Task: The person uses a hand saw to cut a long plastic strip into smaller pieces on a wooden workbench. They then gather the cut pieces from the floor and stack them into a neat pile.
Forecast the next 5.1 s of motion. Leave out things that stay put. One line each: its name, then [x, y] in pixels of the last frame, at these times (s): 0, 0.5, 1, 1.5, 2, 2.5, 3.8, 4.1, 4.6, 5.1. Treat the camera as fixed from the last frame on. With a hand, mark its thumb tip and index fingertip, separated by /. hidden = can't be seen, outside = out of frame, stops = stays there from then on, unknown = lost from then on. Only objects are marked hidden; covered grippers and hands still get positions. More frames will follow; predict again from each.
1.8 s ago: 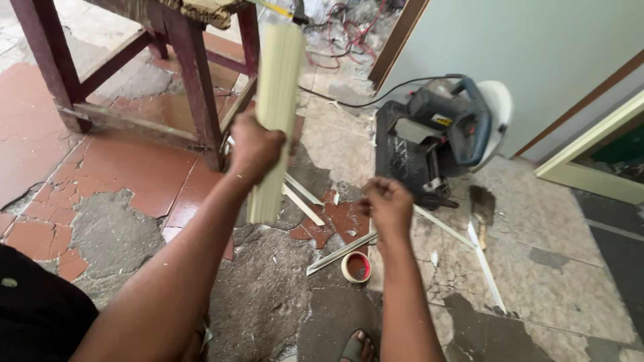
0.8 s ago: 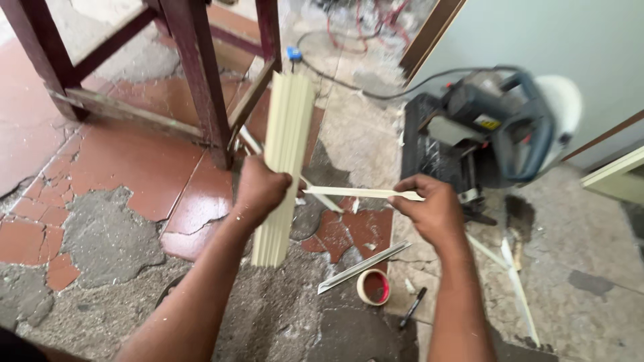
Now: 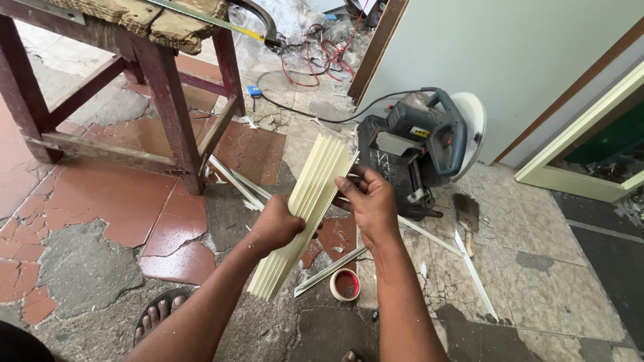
bundle of cream plastic strips: [301, 216] [307, 222] [279, 223] [270, 227] [253, 223] [248, 225] [225, 253] [228, 244] [248, 193] [265, 178]
cream plastic strip: [330, 270] [330, 270] [330, 270] [339, 272] [282, 219] [260, 221] hidden hidden hidden hidden
cream plastic strip: [235, 182] [235, 182] [235, 182] [235, 182] [235, 182] [235, 182] [251, 200] [253, 221] [266, 199] [283, 189]
left hand: [304, 223]/[307, 215] [307, 228]/[304, 218] [283, 231]/[287, 222] [274, 229]/[279, 225] [261, 222]/[265, 221] [250, 222]/[258, 220] [223, 251]/[221, 255] [228, 239]/[226, 240] [247, 185]/[247, 185] [262, 169]/[264, 161]
right hand: [338, 180]/[339, 170] [341, 178]/[343, 171] [325, 274]/[333, 273] [318, 292]/[330, 286] [279, 261]/[281, 232] [261, 265]/[267, 228] [273, 236]/[276, 235] [275, 248]/[273, 248] [285, 254]/[282, 243] [295, 261]/[296, 238]

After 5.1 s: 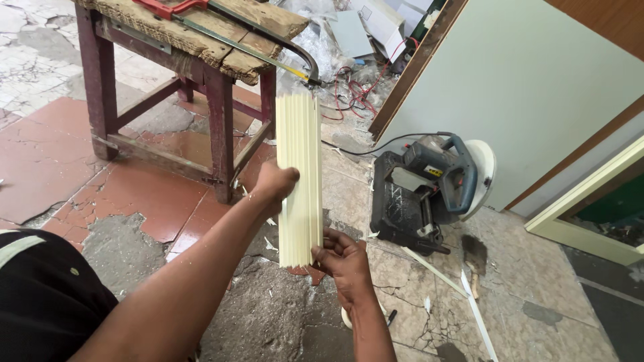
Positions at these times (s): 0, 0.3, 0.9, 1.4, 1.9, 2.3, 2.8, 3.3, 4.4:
bundle of cream plastic strips: [299, 181] [297, 189] [292, 193] [293, 195] [296, 203] [258, 254] [249, 288] [279, 247] [295, 240]
cream plastic strip: [301, 220] [301, 220] [301, 220] [301, 220] [301, 220] [301, 220] [283, 229] [344, 245] [341, 246]
left hand: [296, 174]/[297, 169] [295, 179]/[298, 172] [294, 180]/[303, 179] [292, 186]/[294, 183] [295, 196]/[293, 200] [255, 244]/[255, 245] [246, 277]/[248, 280] [277, 240]/[277, 236] [293, 235]/[294, 232]
right hand: [315, 248]/[317, 233] [310, 250]/[316, 232] [307, 251]/[308, 238] [305, 247]/[303, 243] [304, 250]/[303, 249] [308, 260]/[309, 261] [299, 251]/[300, 246] [376, 244]/[377, 245] [336, 272]/[338, 264]

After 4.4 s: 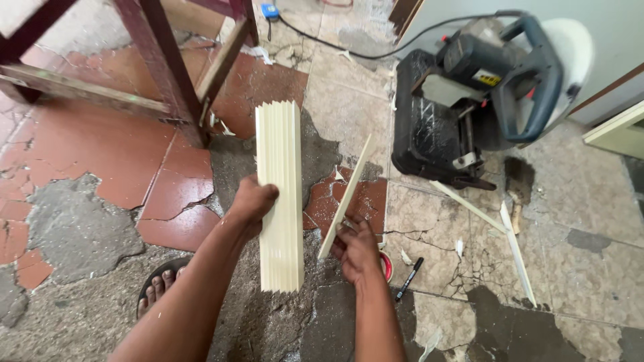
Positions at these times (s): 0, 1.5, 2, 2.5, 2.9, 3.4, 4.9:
bundle of cream plastic strips: [281, 196] [289, 180] [340, 162] [321, 177] [319, 179] [313, 204] [328, 232]
cream plastic strip: [345, 197] [319, 192] hidden hidden hidden hidden hidden
cream plastic strip: [518, 253] [518, 253] [518, 253] [518, 253] [518, 253] [518, 253] [505, 259]
left hand: [276, 191]/[279, 184] [283, 174]/[290, 158] [320, 192]/[330, 173] [309, 194]/[310, 186] [309, 194]/[300, 190] [310, 198]/[334, 199] [326, 204]/[332, 212]
right hand: [340, 228]/[344, 216] [304, 250]/[307, 222] [315, 228]/[318, 209] [311, 213]/[315, 203] [307, 220]/[314, 206] [317, 235]/[317, 222] [512, 275]/[520, 266]

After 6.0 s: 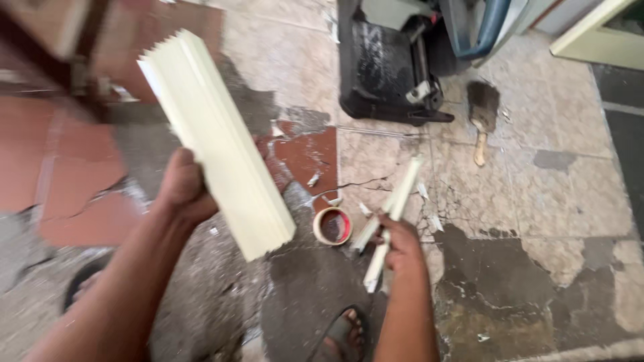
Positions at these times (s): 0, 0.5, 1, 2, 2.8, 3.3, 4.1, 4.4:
bundle of cream plastic strips: [218, 148] [171, 192] [189, 197] [187, 198] [201, 194] stops
cream plastic strip: [392, 221] [326, 277] [287, 227] [242, 227] [181, 230] [176, 234] hidden hidden
cream plastic strip: [370, 227] [292, 200] [276, 197] [290, 165] [260, 170] [252, 176] [243, 183] [233, 191]
left hand: [206, 140]/[249, 136] [144, 174]/[194, 169] [176, 191]/[207, 189] [177, 192]/[210, 189] [186, 185]/[219, 189] [186, 185]/[215, 184] [188, 183]/[219, 185] [193, 185]/[214, 186]
right hand: [380, 213]/[379, 214] [314, 238]/[316, 231] [266, 217]/[283, 224] [267, 196]/[268, 195] [234, 196]/[236, 192] [230, 199]/[227, 194] [244, 178]/[234, 176] [231, 184]/[224, 178]

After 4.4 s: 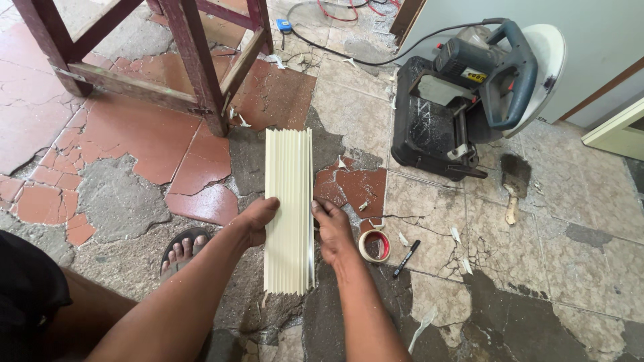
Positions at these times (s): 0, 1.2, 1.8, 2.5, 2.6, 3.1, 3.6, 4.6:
bundle of cream plastic strips: [289, 211] [318, 158] [331, 145] [310, 146] [316, 151] [323, 150] stops
left hand: [282, 204]/[292, 208] [301, 171]/[296, 168] [329, 145]/[324, 143] [302, 131]/[300, 131] [300, 132]/[303, 131] [302, 133]/[315, 130] [305, 141]/[309, 131] [302, 141]/[315, 134]
right hand: [312, 203]/[307, 199] [314, 176]/[315, 172] [325, 144]/[329, 135] [311, 144]/[317, 132] [315, 153]/[320, 143] [316, 155]/[330, 138] [310, 157]/[323, 138] [310, 156]/[326, 140]

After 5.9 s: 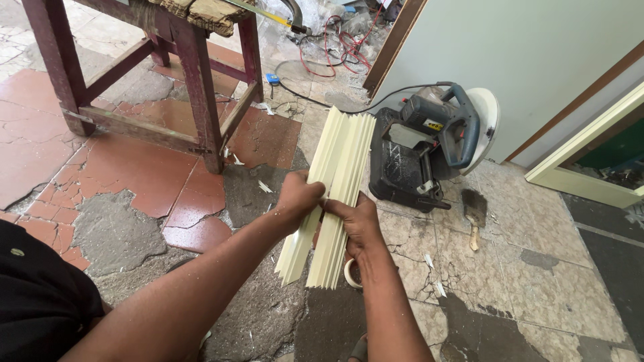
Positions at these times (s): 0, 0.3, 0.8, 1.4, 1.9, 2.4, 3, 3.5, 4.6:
bundle of cream plastic strips: [328, 198] [329, 200] [330, 200] [332, 207] [310, 266] [314, 249] [381, 252] [354, 250] [250, 246]
roll of masking tape with red core: [354, 274] [354, 274] [354, 274] [354, 274] [354, 274] [354, 274] hidden hidden [358, 249]
left hand: [317, 190]/[322, 182] [316, 189]/[320, 184] [319, 194]/[328, 187] [316, 208]/[325, 201] [305, 253]/[307, 256] [307, 239]/[307, 243] [276, 239]/[257, 225] [320, 253]/[326, 249] [236, 215]/[252, 214]
right hand: [326, 204]/[332, 190] [326, 202]/[331, 191] [324, 207]/[328, 193] [320, 221]/[326, 205] [307, 263]/[307, 260] [315, 245]/[306, 244] [377, 251]/[374, 247] [350, 257]/[349, 252] [350, 262]/[355, 262]

